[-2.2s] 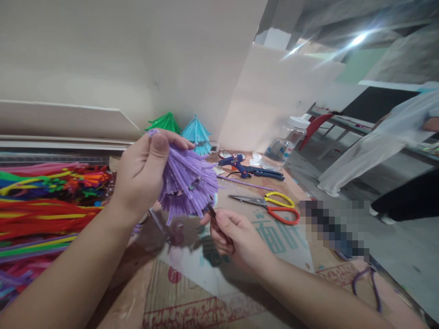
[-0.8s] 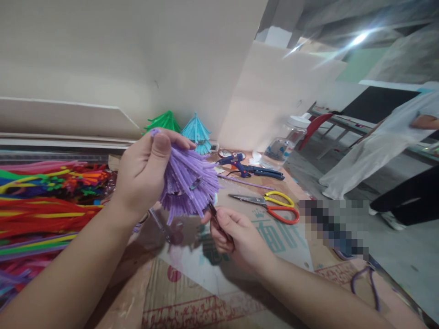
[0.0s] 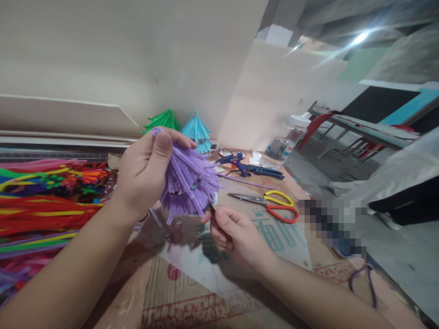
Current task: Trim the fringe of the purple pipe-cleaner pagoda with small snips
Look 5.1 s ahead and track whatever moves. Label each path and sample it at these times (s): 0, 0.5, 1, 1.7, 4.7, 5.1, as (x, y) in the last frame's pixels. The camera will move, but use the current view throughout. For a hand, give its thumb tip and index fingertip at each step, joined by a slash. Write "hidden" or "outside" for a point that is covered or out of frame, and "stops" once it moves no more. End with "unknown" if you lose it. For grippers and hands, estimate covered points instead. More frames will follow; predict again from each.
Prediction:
purple pipe-cleaner pagoda: (188, 178) (187, 178) (187, 177) (188, 178) (167, 171) (166, 171)
small dark snips: (217, 220) (217, 221) (217, 220) (216, 220) (234, 189) (207, 203)
left hand: (172, 130)/(190, 148) (168, 129)/(189, 146) (168, 130)/(188, 147) (172, 133)/(191, 148) (128, 106)/(165, 130) (124, 107)/(164, 130)
right hand: (215, 209)/(204, 225) (217, 210)/(206, 227) (217, 209)/(206, 227) (215, 211)/(203, 227) (230, 204)/(214, 200) (211, 210)/(202, 215)

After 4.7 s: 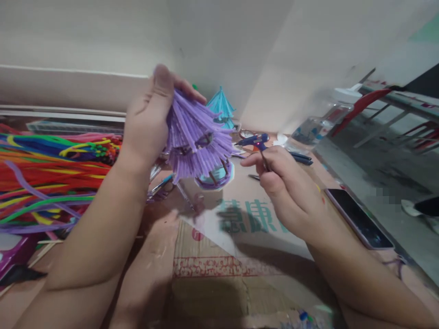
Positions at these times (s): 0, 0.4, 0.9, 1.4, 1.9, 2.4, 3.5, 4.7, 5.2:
small dark snips: (264, 159) (232, 174) stops
left hand: (168, 63)/(196, 97) (167, 61)/(197, 94) (171, 55)/(202, 99) (189, 74)/(212, 105) (197, 81)/(213, 110) (199, 81)/(215, 109) (195, 80)/(211, 110) stops
right hand: (261, 171)/(240, 171) (238, 179)/(226, 186) (237, 173)/(228, 187) (236, 171)/(230, 188) (232, 173)/(226, 188) (231, 172)/(227, 189) (235, 171)/(229, 189) stops

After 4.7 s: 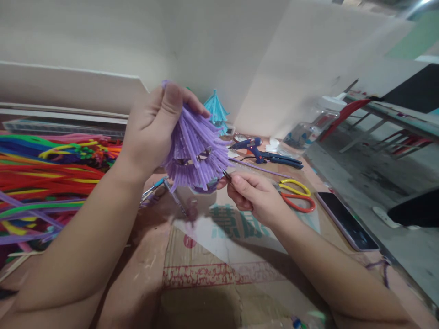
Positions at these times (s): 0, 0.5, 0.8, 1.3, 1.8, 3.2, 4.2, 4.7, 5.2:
left hand: (185, 82)/(204, 113) (186, 80)/(205, 112) (184, 79)/(204, 111) (184, 82)/(204, 113) (175, 70)/(198, 107) (181, 76)/(201, 111) (187, 87)/(205, 116) stops

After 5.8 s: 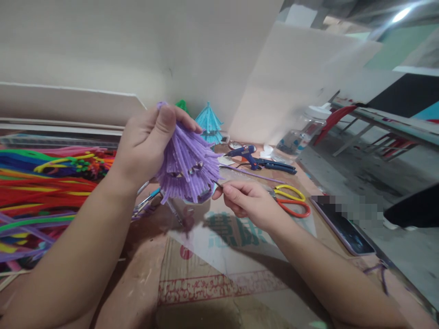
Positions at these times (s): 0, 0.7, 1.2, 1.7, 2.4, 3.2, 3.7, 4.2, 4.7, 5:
purple pipe-cleaner pagoda: (187, 163) (185, 162) (185, 162) (175, 154) (198, 185) (178, 161) (184, 162) (187, 164) (187, 165) (184, 163)
small dark snips: (219, 186) (220, 186) (219, 187) (212, 194) (253, 168) (230, 179) (218, 187) (219, 187) (218, 191) (219, 187)
left hand: (179, 106)/(197, 130) (176, 105)/(194, 129) (178, 104)/(194, 130) (158, 89)/(179, 119) (209, 139)/(214, 159) (168, 100)/(185, 128) (180, 106)/(194, 132) (184, 107)/(197, 135) (181, 107)/(196, 135) (179, 103)/(194, 131)
right hand: (220, 186)/(214, 202) (223, 186)/(216, 203) (220, 187)/(213, 201) (212, 198)/(210, 209) (254, 164)/(242, 177) (232, 181)/(223, 191) (219, 186)/(213, 201) (219, 188)/(214, 203) (218, 192)/(213, 204) (221, 187)/(216, 199)

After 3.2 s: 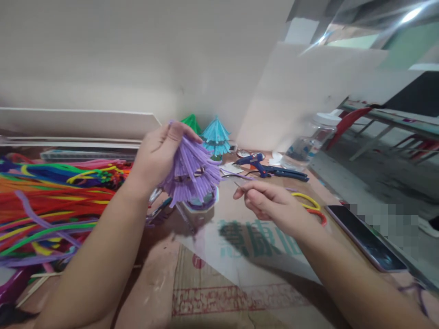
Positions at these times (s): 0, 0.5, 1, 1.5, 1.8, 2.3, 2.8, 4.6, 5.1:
purple pipe-cleaner pagoda: (192, 172) (198, 173) (201, 175) (201, 176) (198, 173) (197, 172) (197, 171) (203, 185) (203, 182)
small dark snips: (241, 187) (229, 196) (231, 196) (229, 199) (231, 195) (233, 193) (233, 193) hidden (251, 186)
left hand: (185, 120)/(198, 141) (196, 125)/(206, 145) (199, 126)/(209, 148) (197, 126)/(208, 147) (196, 123)/(207, 144) (190, 117)/(205, 140) (191, 116)/(204, 140) (211, 157)/(216, 158) (206, 138)/(207, 143)
right hand: (244, 190)/(234, 199) (231, 194)/(225, 209) (230, 197)/(225, 211) (230, 200)/(225, 212) (233, 196)/(227, 207) stops

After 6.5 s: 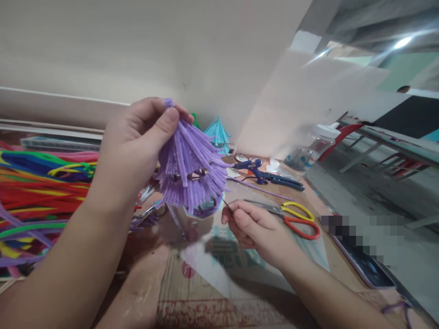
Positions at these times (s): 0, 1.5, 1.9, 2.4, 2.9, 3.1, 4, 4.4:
purple pipe-cleaner pagoda: (191, 164) (202, 170) (202, 170) (202, 169) (201, 169) (201, 170) (197, 170) (194, 172)
left hand: (181, 109)/(192, 117) (195, 122)/(208, 125) (195, 122)/(208, 126) (194, 122)/(206, 126) (194, 122)/(207, 127) (194, 122)/(207, 127) (190, 121)/(200, 123) (195, 126)/(204, 130)

